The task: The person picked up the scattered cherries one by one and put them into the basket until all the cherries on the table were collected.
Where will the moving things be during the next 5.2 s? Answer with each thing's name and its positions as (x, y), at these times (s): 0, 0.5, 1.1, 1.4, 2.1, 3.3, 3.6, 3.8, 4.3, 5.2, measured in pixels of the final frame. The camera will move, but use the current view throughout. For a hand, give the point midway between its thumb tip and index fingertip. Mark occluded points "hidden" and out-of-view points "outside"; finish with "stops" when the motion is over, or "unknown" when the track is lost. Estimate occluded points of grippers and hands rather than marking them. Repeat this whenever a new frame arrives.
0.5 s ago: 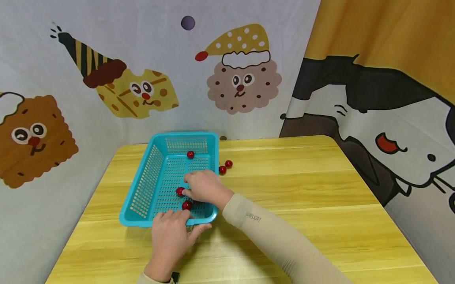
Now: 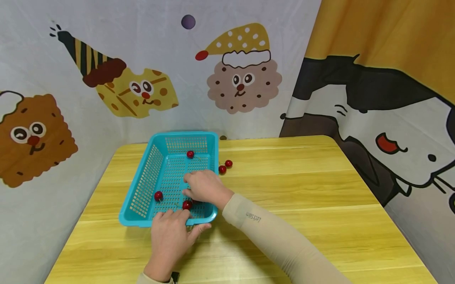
red cherry: (228, 163) (228, 163) (228, 163) (227, 165) (211, 142) (190, 189) stops
right hand: (185, 188) (181, 181) (232, 150) (229, 162) (210, 144) (193, 185) (193, 185) (192, 184) (192, 183) (190, 181)

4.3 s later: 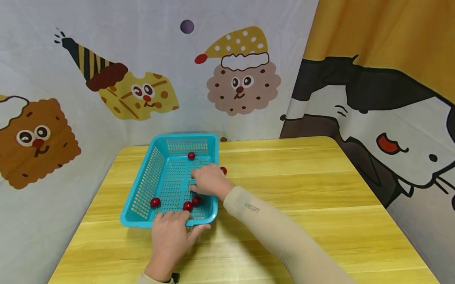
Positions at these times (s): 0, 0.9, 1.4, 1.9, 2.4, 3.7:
red cherry: (223, 170) (223, 170) (223, 170) hidden hidden (205, 155)
right hand: (192, 184) (190, 182) (190, 176) (194, 166) (220, 152) (199, 156)

